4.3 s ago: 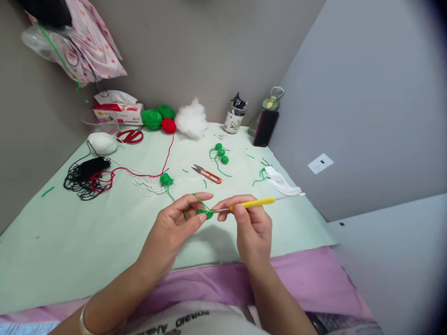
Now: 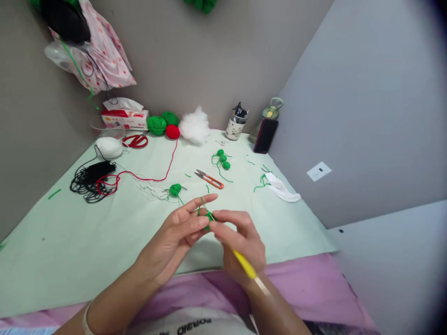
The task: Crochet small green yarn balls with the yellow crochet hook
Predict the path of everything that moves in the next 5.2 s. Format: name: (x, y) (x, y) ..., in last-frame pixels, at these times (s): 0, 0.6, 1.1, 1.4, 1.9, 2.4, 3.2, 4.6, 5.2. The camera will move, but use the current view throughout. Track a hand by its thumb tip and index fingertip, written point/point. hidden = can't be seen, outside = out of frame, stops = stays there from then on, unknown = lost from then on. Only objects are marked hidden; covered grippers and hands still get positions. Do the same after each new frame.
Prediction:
yellow crochet hook: (244, 263) (238, 219) (237, 207) (247, 232) (240, 245) (253, 205) (259, 225) (250, 202) (249, 203)
small green crochet piece: (209, 220) (193, 219) (202, 226) (210, 216) (213, 219) (215, 215) (207, 214) (211, 218) (211, 219)
left hand: (212, 213)/(215, 194) (197, 216)/(200, 197) (205, 223)/(209, 198) (213, 209)/(212, 191) (218, 205)/(218, 189) (216, 212)/(218, 194) (211, 213)/(212, 195) (215, 219)/(215, 200) (214, 218)/(215, 200)
right hand: (220, 230)/(209, 225) (214, 215)/(202, 215) (227, 208)/(217, 213) (220, 221)/(208, 215) (227, 215)/(217, 209) (238, 202)/(229, 205) (233, 220)/(221, 218) (237, 201)/(228, 208) (237, 201)/(228, 207)

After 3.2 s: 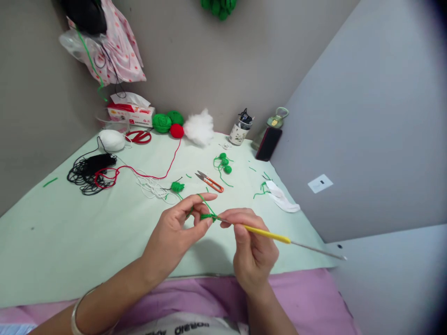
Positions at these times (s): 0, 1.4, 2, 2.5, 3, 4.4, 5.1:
yellow crochet hook: (265, 234) (255, 209) (254, 209) (252, 209) (252, 209) (264, 220) (253, 268)
left hand: (213, 216)/(216, 197) (217, 223)/(219, 203) (217, 222)/(219, 202) (216, 225)/(219, 204) (213, 227)/(222, 210) (210, 217)/(213, 201) (213, 215)/(214, 192)
right hand: (236, 225)/(225, 222) (242, 206)/(232, 212) (241, 206)/(232, 211) (240, 206)/(233, 210) (241, 207)/(233, 212) (239, 217)/(228, 217) (224, 233)/(214, 228)

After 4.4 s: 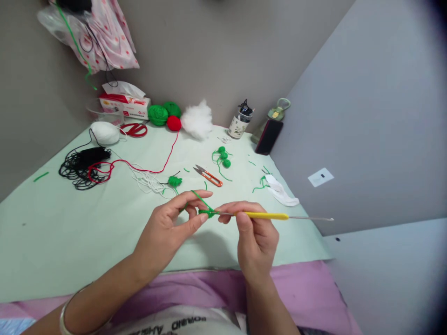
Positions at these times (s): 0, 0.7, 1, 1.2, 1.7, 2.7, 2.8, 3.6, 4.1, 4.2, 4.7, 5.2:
yellow crochet hook: (264, 215) (252, 266) (228, 272) (255, 237) (254, 217) (250, 209) (252, 206) (251, 210) (257, 208) (261, 218) (229, 262) (255, 222)
small green crochet piece: (207, 212) (204, 211) (209, 214) (207, 216) (209, 216) (208, 219) (207, 221) (210, 215) (207, 214) (206, 212) (214, 214) (211, 212)
left hand: (207, 212)/(210, 195) (209, 209)/(211, 186) (212, 209)/(212, 187) (211, 209)/(210, 186) (214, 214)/(216, 192) (214, 213)/(215, 189) (213, 215)/(217, 191) (214, 215)/(213, 192) (207, 211)/(210, 193) (207, 211)/(211, 193) (216, 209)/(214, 188) (215, 211)/(215, 192)
right hand: (237, 211)/(225, 211) (222, 228)/(210, 224) (215, 228)/(202, 221) (226, 222)/(217, 216) (230, 212)/(221, 211) (236, 207)/(226, 209) (237, 205)/(227, 209) (232, 206)/(222, 206) (240, 206)/(229, 209) (236, 213)/(225, 211) (217, 225)/(206, 220) (223, 214)/(214, 209)

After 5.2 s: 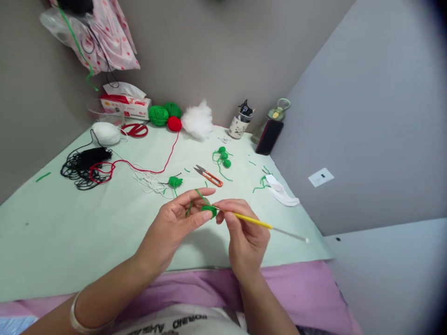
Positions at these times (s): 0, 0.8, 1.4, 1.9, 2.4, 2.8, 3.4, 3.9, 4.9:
yellow crochet hook: (253, 221) (247, 202) (247, 207) (244, 201) (248, 203) (254, 202) (224, 260) (246, 207) (243, 262)
small green crochet piece: (210, 211) (210, 214) (209, 215) (204, 223) (211, 215) (207, 213) (207, 212) (204, 214) (192, 265)
left hand: (214, 210)/(214, 191) (213, 219)/(214, 195) (214, 213)/(214, 189) (209, 222)/(220, 196) (211, 211)/(214, 192) (208, 210)/(211, 192) (209, 209)/(210, 188) (206, 209)/(213, 190) (204, 231)/(210, 240)
right hand: (221, 214)/(213, 208) (234, 200)/(227, 203) (231, 205)/(222, 206) (236, 198)/(227, 208) (235, 200)/(226, 205) (242, 200)/(230, 206) (216, 224)/(204, 217) (226, 203)/(216, 203) (188, 184)/(181, 182)

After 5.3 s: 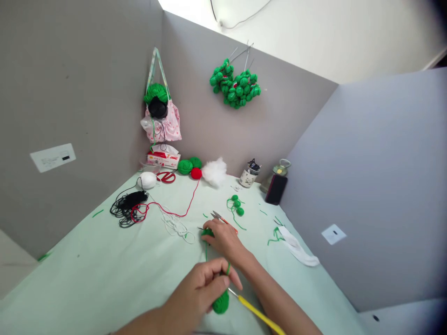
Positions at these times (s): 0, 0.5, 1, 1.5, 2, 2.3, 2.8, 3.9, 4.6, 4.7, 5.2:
yellow crochet hook: (260, 315) (222, 234) (186, 249) (186, 253) (185, 250) (187, 250) (188, 252) (188, 253) (182, 246) (182, 248) (190, 252)
small green crochet piece: (221, 301) (202, 227) (195, 231) hidden hidden hidden (199, 234) (198, 233) (190, 223) (191, 226) (197, 232)
small loose bundle of green yarn: (207, 234) (217, 213) (213, 218) (211, 227) (214, 222) (213, 222) (216, 229) (216, 228) (209, 221) (210, 224) (219, 218)
left hand: (236, 275)/(236, 289) (215, 217)/(213, 223) (213, 219)/(207, 222) (216, 227)/(208, 228) (217, 224)/(208, 226) (216, 222)/(209, 229) (217, 225)/(209, 229) (213, 225)/(206, 224) (203, 209)/(203, 213) (204, 211)/(208, 212) (221, 227)/(216, 222)
right hand: (206, 236)/(202, 230) (215, 218)/(218, 210) (213, 223)/(213, 214) (212, 227)/(212, 222) (215, 221)/(217, 218) (213, 226)/(215, 222) (219, 224)/(220, 220) (225, 224)/(225, 219) (218, 231)/(216, 219) (214, 228)/(212, 219) (218, 220)/(218, 218)

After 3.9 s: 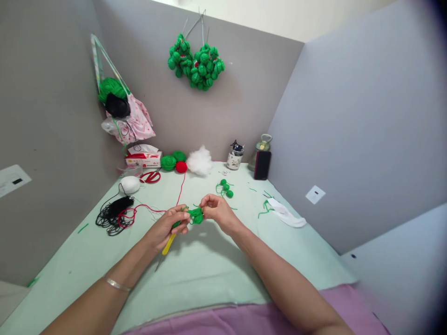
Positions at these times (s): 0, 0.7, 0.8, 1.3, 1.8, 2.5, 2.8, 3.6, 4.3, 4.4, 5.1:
yellow crochet hook: (168, 245) (164, 240) (166, 241) (171, 243) (173, 248) (171, 244) (169, 245) (164, 234) (233, 231) (229, 235) (238, 234)
small green crochet piece: (176, 224) (170, 217) (172, 219) (177, 223) (183, 228) (181, 223) (176, 220) (161, 209) (209, 242) (209, 245) (212, 243)
small loose bundle of green yarn: (196, 216) (190, 211) (192, 213) (199, 206) (197, 214) (203, 202) (211, 197) (176, 187) stops
left hand: (190, 214)/(185, 214) (181, 201)/(181, 205) (183, 202)/(189, 203) (198, 213)/(195, 210) (199, 216)/(197, 216) (200, 207)/(199, 213) (201, 210)/(197, 223) (171, 195)/(172, 196) (210, 227)/(214, 220) (211, 231)/(213, 219) (216, 243)/(208, 214)
right hand: (204, 210)/(204, 205) (198, 218)/(195, 207) (191, 216)/(190, 208) (195, 208)/(197, 205) (190, 212)/(194, 210) (204, 194)/(208, 193) (216, 183)/(219, 185) (194, 198)/(179, 190) (232, 231)/(220, 230) (218, 237)/(217, 235) (217, 234)/(212, 234)

